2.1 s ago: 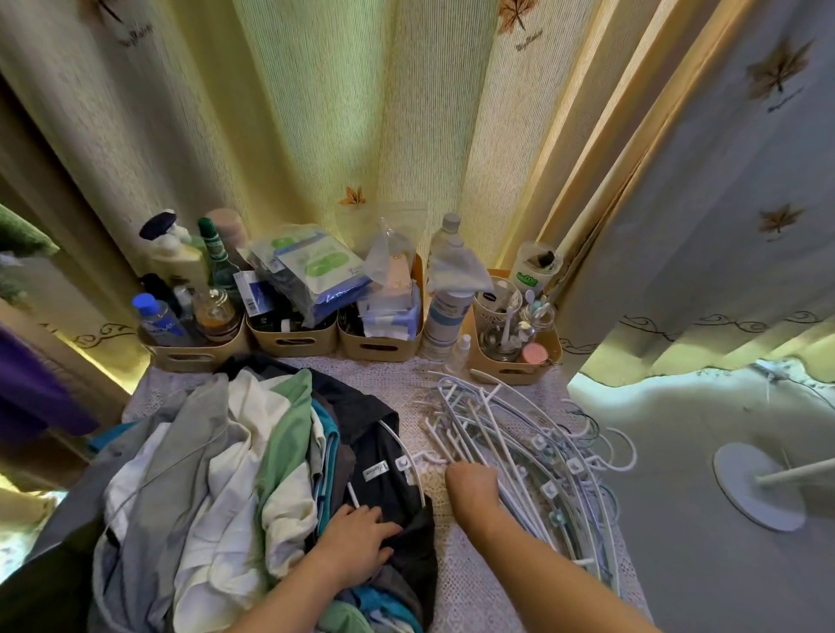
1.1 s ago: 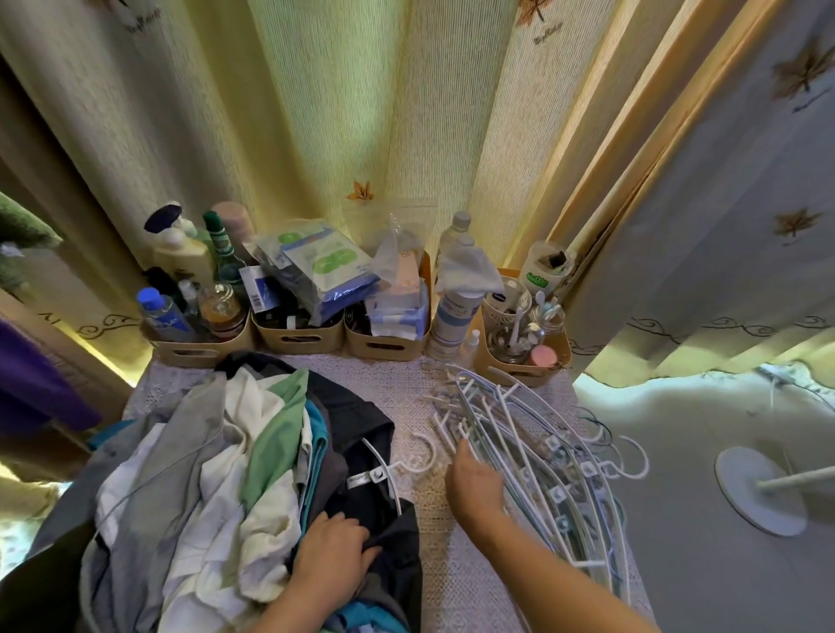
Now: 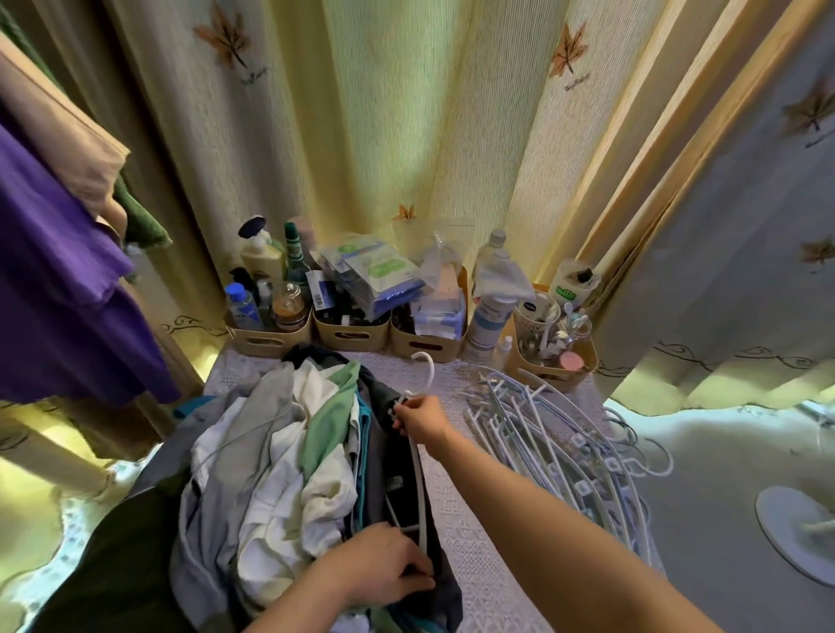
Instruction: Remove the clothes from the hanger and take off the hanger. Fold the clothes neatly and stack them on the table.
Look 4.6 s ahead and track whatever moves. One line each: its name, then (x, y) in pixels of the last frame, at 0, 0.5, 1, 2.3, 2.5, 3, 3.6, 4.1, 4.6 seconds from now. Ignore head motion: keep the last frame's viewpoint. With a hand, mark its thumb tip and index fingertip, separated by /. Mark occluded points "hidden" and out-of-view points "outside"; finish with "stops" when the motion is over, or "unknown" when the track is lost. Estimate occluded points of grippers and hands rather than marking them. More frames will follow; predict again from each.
white plastic hanger: (412, 437) (433, 447) (436, 455) hidden hidden hidden hidden hidden hidden
olive green printed T-shirt: (115, 568) (115, 568) (115, 568) (115, 568) (115, 568) (115, 568) (262, 532) (307, 522) (325, 517)
pale grey-beige button shirt: (287, 489) (287, 489) (287, 489) (287, 489) (287, 489) (338, 520) (458, 497) (448, 504) (447, 513)
black garment with white label: (404, 502) (413, 503) (411, 511) (434, 517) (434, 517) (434, 517) hidden hidden hidden
light green garment: (329, 420) (329, 420) (329, 420) (329, 420) (329, 420) (358, 426) hidden hidden hidden
left hand: (439, 571)/(431, 573) (407, 594)/(431, 569) (402, 599)/(409, 587) (374, 498)/(389, 498) (250, 490)/(234, 461) (306, 491)/(286, 455) (404, 436)/(400, 412) (351, 451)/(356, 438) (402, 430)/(399, 414)
right hand: (396, 409)/(395, 419) (421, 415)/(424, 420) (420, 412)/(422, 414) (523, 452)/(511, 444) (402, 460)/(399, 458) (375, 515)/(363, 476) (468, 448)/(458, 438) (461, 442)/(452, 442) (451, 461)/(445, 457)

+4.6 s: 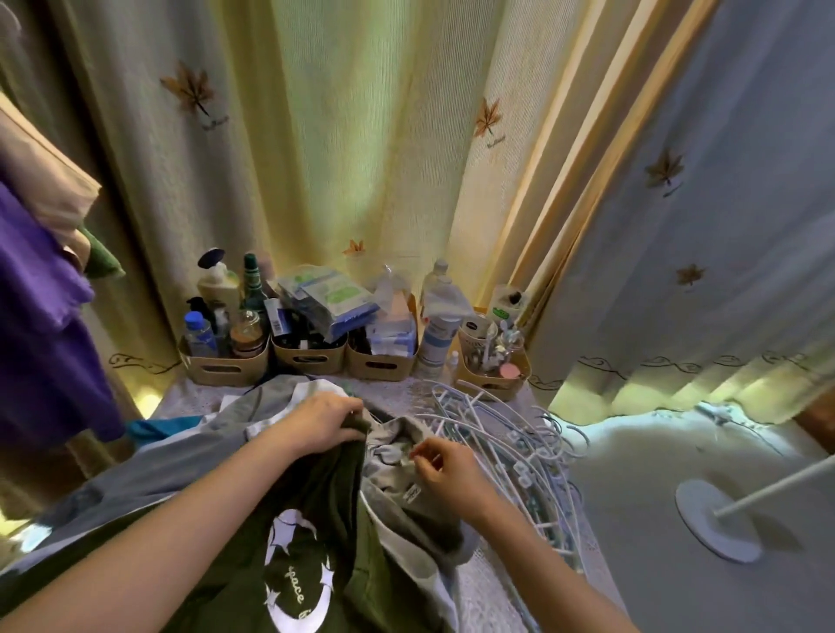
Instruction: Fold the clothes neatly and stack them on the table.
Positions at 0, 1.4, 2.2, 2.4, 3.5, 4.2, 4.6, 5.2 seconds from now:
olive green printed T-shirt: (287, 542) (298, 285) (388, 382) (391, 390) (443, 168) (619, 18) (630, 45) (493, 242)
left hand: (366, 434)/(363, 420) (170, 151)/(161, 163) (365, 298)/(363, 288) (367, 309)/(365, 299) (346, 171)/(338, 129) (260, 159)/(249, 147) (296, 163)/(295, 182) (346, 246)/(345, 229)
right hand: (413, 455)/(407, 453) (473, 150)/(481, 181) (374, 276)/(359, 296) (371, 303)/(380, 312) outside outside outside (586, 32)/(561, 40)

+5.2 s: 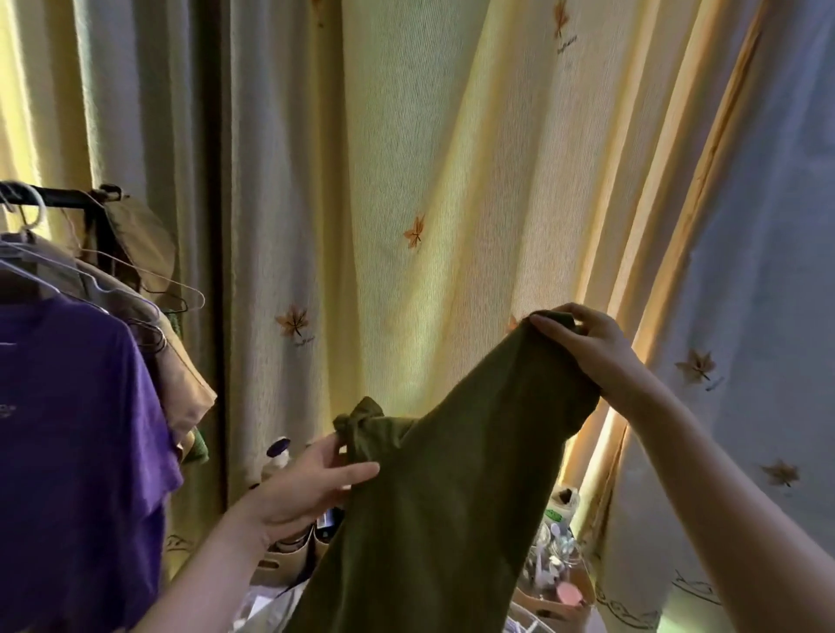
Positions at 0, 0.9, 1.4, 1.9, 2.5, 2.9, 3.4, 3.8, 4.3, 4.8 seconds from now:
olive green printed T-shirt: (444, 502) (377, 447) outside outside outside outside outside outside outside outside
left hand: (377, 464)/(381, 442) (340, 429)/(335, 400) outside outside outside/(345, 617) outside outside outside outside outside
right hand: (541, 323)/(533, 318) (461, 292)/(471, 278) (473, 565)/(464, 551) outside/(400, 607) outside/(401, 632) outside (437, 610)/(429, 620) (375, 620)/(370, 610) outside outside

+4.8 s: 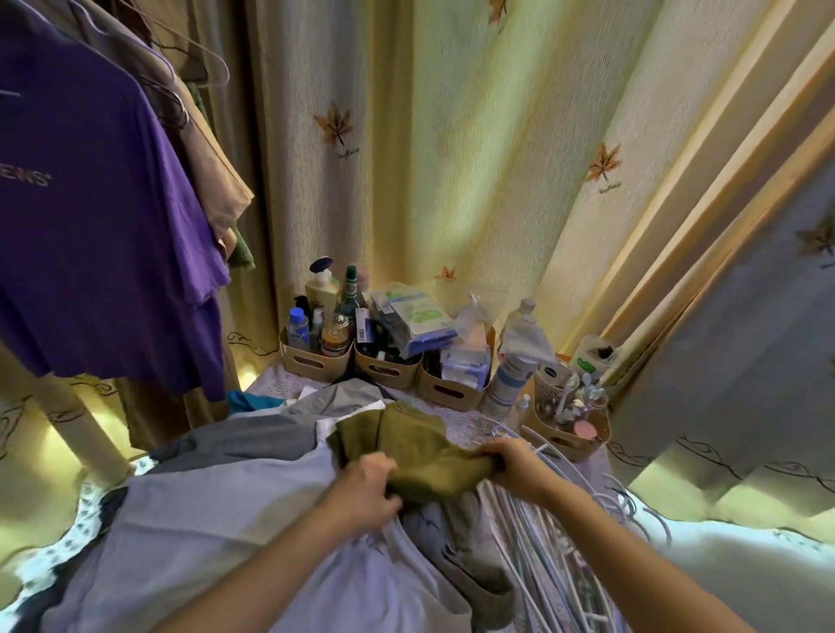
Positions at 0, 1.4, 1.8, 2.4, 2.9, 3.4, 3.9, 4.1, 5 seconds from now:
olive green printed T-shirt: (415, 454) (109, 532) (183, 518) (245, 470) (564, 465) (570, 508) (575, 513) stops
white V-neck top: (248, 535) (248, 535) (248, 535) (248, 535) (248, 535) (315, 525) (316, 527) (334, 533) (405, 435)
left hand: (399, 492)/(398, 480) (177, 482)/(176, 472) (188, 527)/(147, 536) (293, 475)/(295, 437) (463, 440)/(468, 415) (380, 506)/(390, 497) (385, 501)/(378, 505) (379, 485)/(369, 490) (404, 280)/(377, 295)
right hand: (480, 473)/(467, 453) (324, 467)/(325, 469) (329, 506)/(333, 496) (343, 470)/(340, 484) (585, 466)/(604, 464) (607, 525)/(608, 505) (432, 517)/(423, 517) (401, 513)/(402, 507) (416, 362)/(421, 357)

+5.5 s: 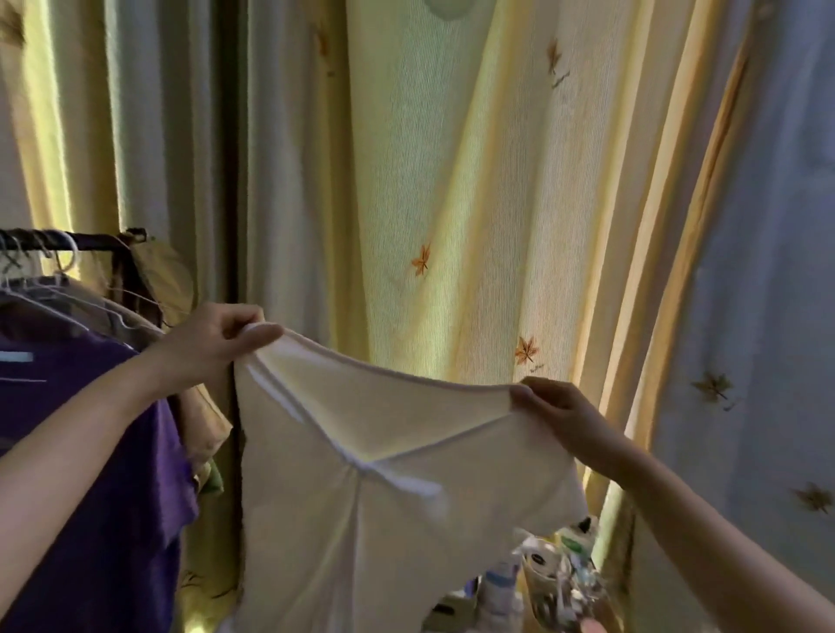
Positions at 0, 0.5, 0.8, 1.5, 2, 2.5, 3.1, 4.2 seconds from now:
white V-neck top: (385, 496) (400, 505) (395, 532) (367, 531) (411, 514) (467, 486) (414, 475) (339, 628)
left hand: (286, 323)/(262, 352) (278, 357)/(288, 366) (369, 361)/(376, 358) (383, 383)/(404, 391) (390, 472)/(382, 419) (342, 414)/(357, 419) (312, 420)/(340, 421) (306, 521)/(310, 487)
right hand: (513, 388)/(508, 412) (533, 350)/(535, 374) (433, 367)/(429, 390) (388, 381)/(399, 369) (402, 357)/(414, 354) (475, 329)/(476, 334) (495, 313)/(493, 333) (418, 558)/(405, 565)

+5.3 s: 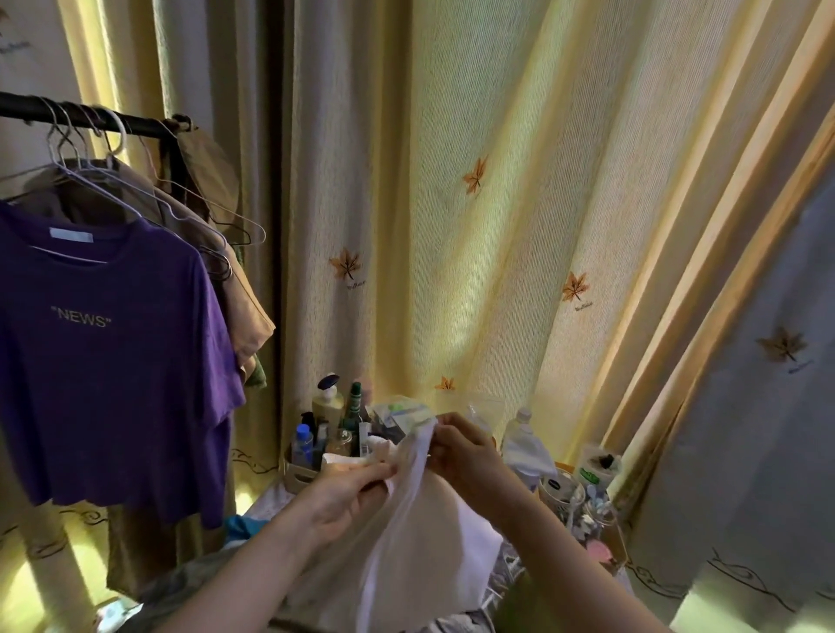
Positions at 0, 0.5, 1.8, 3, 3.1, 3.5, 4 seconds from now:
white V-neck top: (411, 542) (421, 467) (410, 470) (352, 540) (349, 548) (308, 607) outside
left hand: (396, 467)/(403, 467) (268, 355)/(271, 354) (276, 372)/(284, 367) (301, 482)/(302, 435) (299, 488)/(301, 446) outside outside/(248, 620)
right hand: (431, 430)/(423, 433) (584, 384)/(580, 377) (539, 387)/(532, 380) (426, 474)/(410, 472) (417, 470)/(404, 456) outside (355, 582)/(345, 575)

